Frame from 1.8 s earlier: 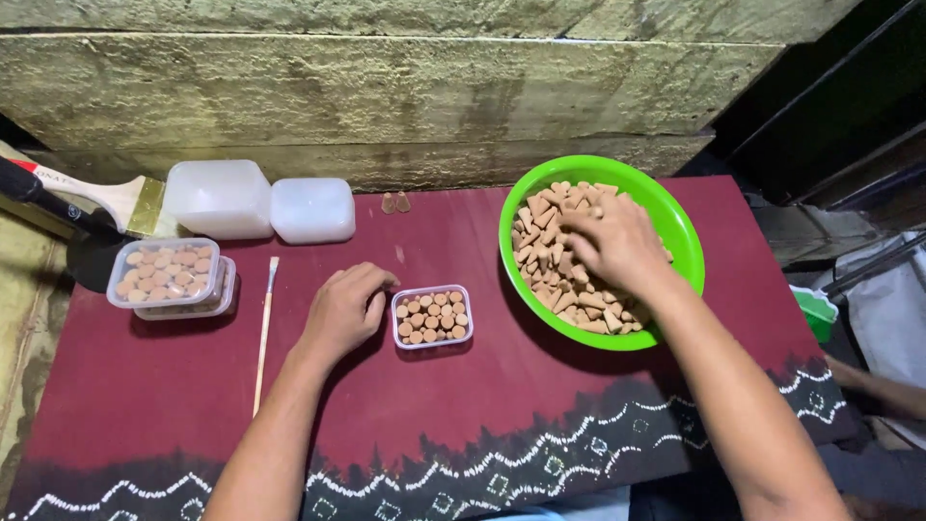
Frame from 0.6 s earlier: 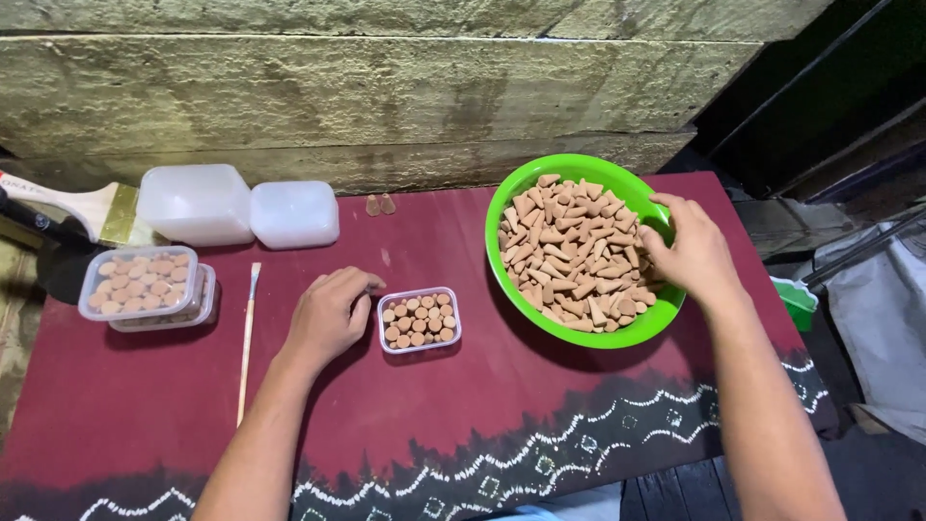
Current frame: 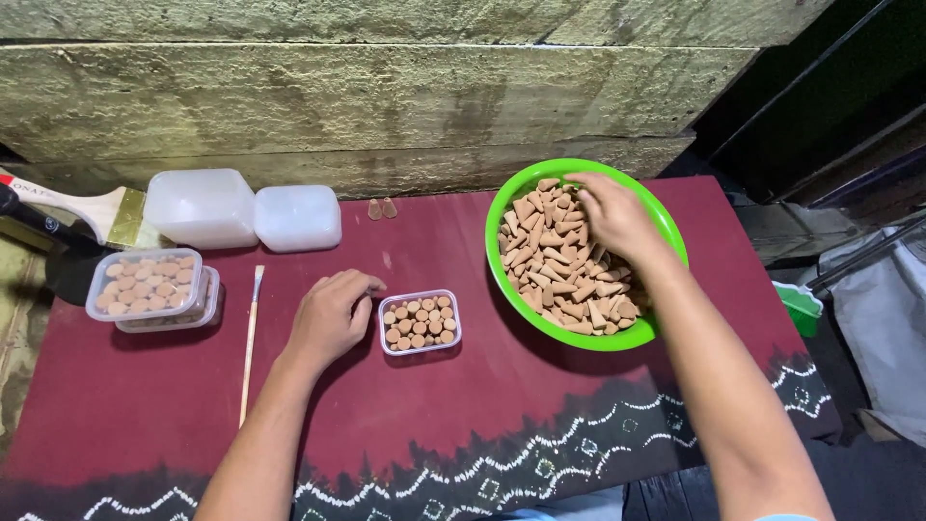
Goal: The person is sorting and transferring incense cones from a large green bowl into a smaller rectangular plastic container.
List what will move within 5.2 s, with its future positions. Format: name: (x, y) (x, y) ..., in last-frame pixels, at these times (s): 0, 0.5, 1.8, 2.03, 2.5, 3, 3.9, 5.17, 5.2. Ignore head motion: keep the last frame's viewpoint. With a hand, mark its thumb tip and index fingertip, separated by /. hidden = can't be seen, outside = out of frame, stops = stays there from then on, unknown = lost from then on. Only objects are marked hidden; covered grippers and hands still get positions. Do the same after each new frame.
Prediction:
tan incense cone: hidden hidden hidden hidden (563, 250) (473, 307) (439, 332) hidden hidden
left hand: (365, 294)/(380, 292) (366, 294)/(379, 291) (366, 295)/(380, 292) (367, 295)/(382, 293) (389, 317)/(396, 300) (418, 355)/(427, 335) (417, 355)/(424, 338) (405, 333)/(407, 325) (405, 333)/(407, 324)
right hand: (585, 194)/(565, 179) (605, 258)/(587, 254) (600, 296)/(587, 312) (588, 233)/(574, 245) (574, 237)/(551, 215) (474, 307)/(457, 292) (444, 333)/(432, 321) (430, 343)/(431, 339) (431, 343)/(432, 340)

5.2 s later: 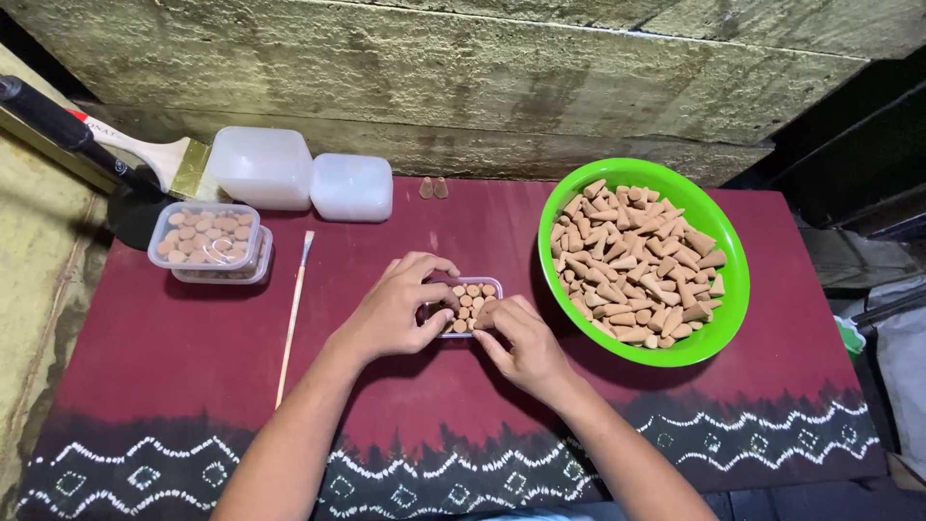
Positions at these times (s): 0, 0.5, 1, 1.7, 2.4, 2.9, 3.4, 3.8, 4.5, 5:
left hand: (449, 319)/(451, 310) (447, 325)/(452, 306) (439, 355)/(453, 265) (439, 322)/(449, 237) (453, 309)/(463, 267) (450, 297)/(466, 264) (450, 295)/(462, 270) (444, 285)/(455, 269) (416, 266)/(405, 291) (389, 268)/(404, 264)
right hand: (474, 332)/(475, 329) (473, 337)/(475, 333) (470, 343)/(477, 303) (473, 336)/(504, 294) (474, 335)/(496, 313) (478, 332)/(490, 318) (474, 335)/(489, 308) (474, 335)/(487, 307) (489, 354)/(476, 317) (653, 294)/(646, 281)

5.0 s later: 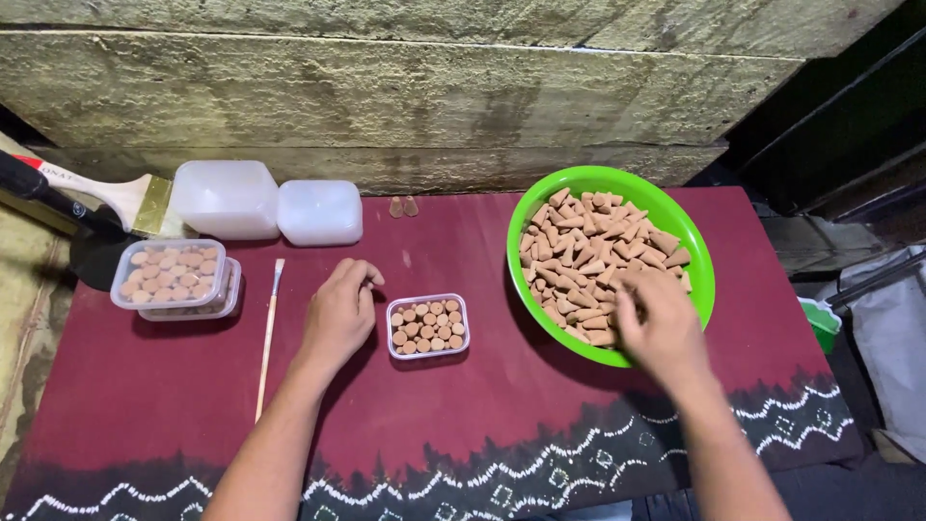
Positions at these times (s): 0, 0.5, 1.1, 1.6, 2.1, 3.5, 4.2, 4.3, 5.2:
tan incense cone: hidden (606, 258) (619, 249) (583, 253) (435, 297) (400, 310) hidden hidden hidden
left hand: (361, 289)/(376, 283) (367, 290)/(379, 286) (365, 287)/(378, 283) (391, 323)/(399, 305) (388, 331)/(399, 314) (391, 329)/(391, 302) (393, 315)/(395, 305) (393, 313)/(396, 305) (402, 308)/(406, 302)
right hand: (623, 294)/(615, 281) (622, 255)/(602, 241) (615, 250)/(609, 231) (581, 261)/(583, 235) (437, 306)/(427, 284) (408, 309)/(398, 301) (412, 311)/(409, 308) (412, 312)/(409, 310) (411, 313)/(399, 302)

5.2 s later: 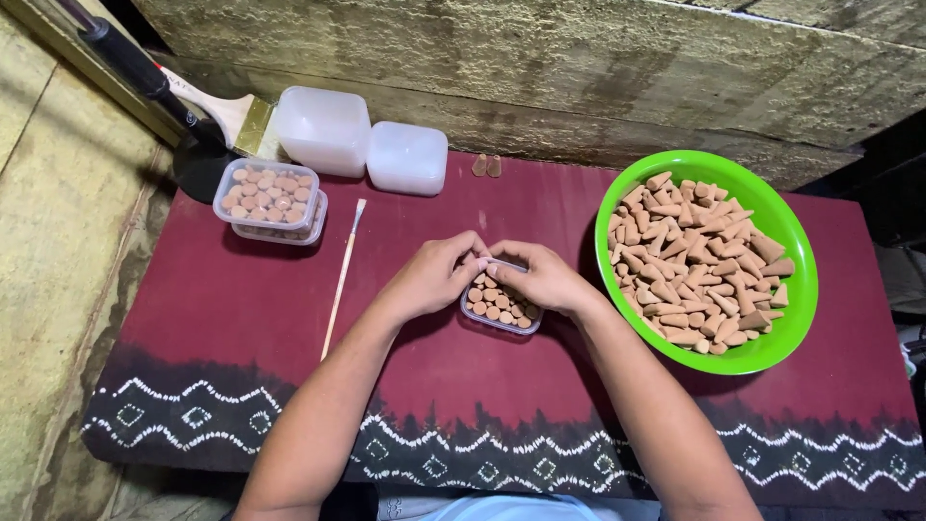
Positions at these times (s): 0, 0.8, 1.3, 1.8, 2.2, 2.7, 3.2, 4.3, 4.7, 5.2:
small clear rectangular container of incense cones: (502, 297) (492, 271) (495, 269) (496, 268) (509, 287) (527, 319) (525, 323) (517, 292) (502, 305) (500, 306)
left hand: (483, 266)/(486, 262) (479, 272)/(480, 225) (488, 296)/(490, 283) (478, 321)/(497, 232) (470, 309)/(489, 240) (499, 358)/(492, 253) (507, 366)/(502, 296) (487, 302)/(508, 286) (463, 334)/(482, 318) (472, 348)/(494, 298)
right hand: (489, 274)/(478, 261) (515, 300)/(512, 251) (516, 301)/(511, 287) (507, 309)/(522, 251) (522, 313)/(561, 251) (528, 340)/(562, 311) (531, 364)/(543, 295) (529, 308)/(519, 296) (541, 316)/(518, 298) (529, 355)/(514, 289)

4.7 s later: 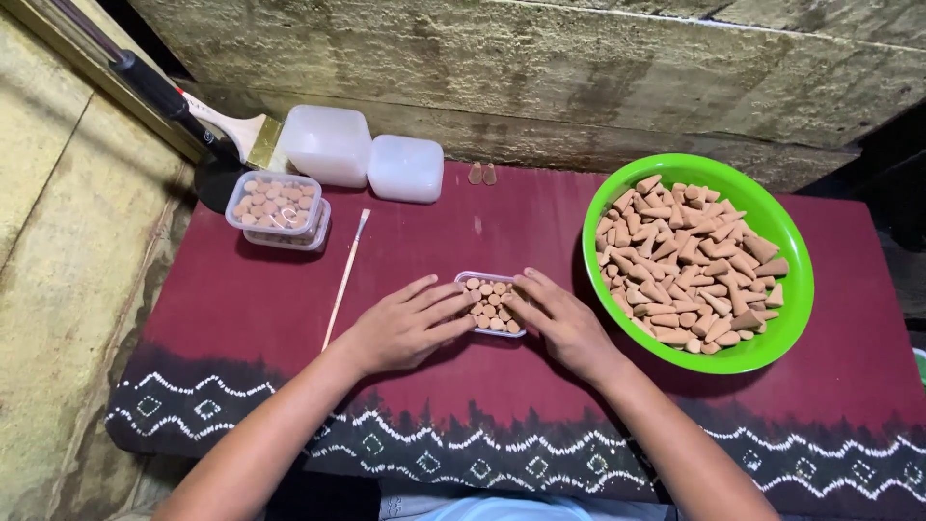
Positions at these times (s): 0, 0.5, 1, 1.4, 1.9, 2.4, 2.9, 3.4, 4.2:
left hand: (453, 332)/(471, 317) (465, 347)/(484, 297) (462, 335)/(476, 302) (463, 333)/(478, 302) (461, 335)/(476, 300) (460, 337)/(472, 289) (461, 335)/(477, 299) (463, 330)/(475, 301) (470, 328)/(478, 300)
right hand: (528, 315)/(506, 297) (518, 353)/(501, 288) (519, 336)/(505, 288) (514, 342)/(477, 295) (511, 348)/(480, 288) (519, 347)/(480, 295) (516, 325)/(494, 300) (614, 320)/(588, 313) (642, 278)/(674, 229)

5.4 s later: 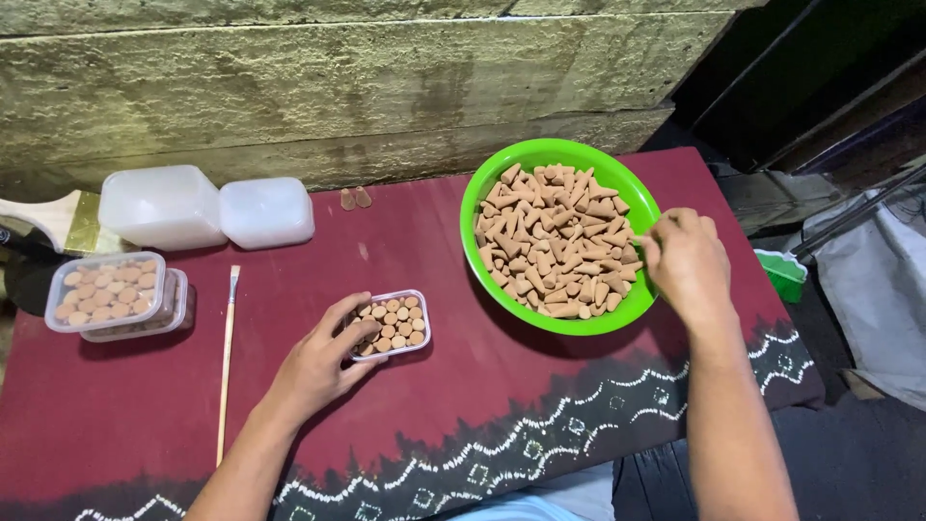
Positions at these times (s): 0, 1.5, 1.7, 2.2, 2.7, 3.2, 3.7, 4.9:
small clear rectangular container of incense cones: (388, 326) (375, 331) (373, 331) (373, 332) (380, 331) (392, 324) (398, 310) (389, 290)
tan incense cone: (638, 240) (371, 317) (371, 318) (374, 317) (381, 309) hidden hidden hidden
left hand: (376, 360)/(378, 330) (368, 366)/(375, 329) (368, 367)/(375, 330) (368, 367)/(366, 339) (372, 364)/(364, 338) (376, 350)/(366, 335) (367, 332)/(348, 266) (373, 306)/(361, 251)
right hand: (643, 243)/(652, 242) (383, 328)/(374, 324) (382, 329)/(376, 328) (378, 326)/(375, 324) (389, 324)/(384, 317) (397, 325)/(394, 289) (389, 310)/(396, 275) (423, 285)/(412, 248)

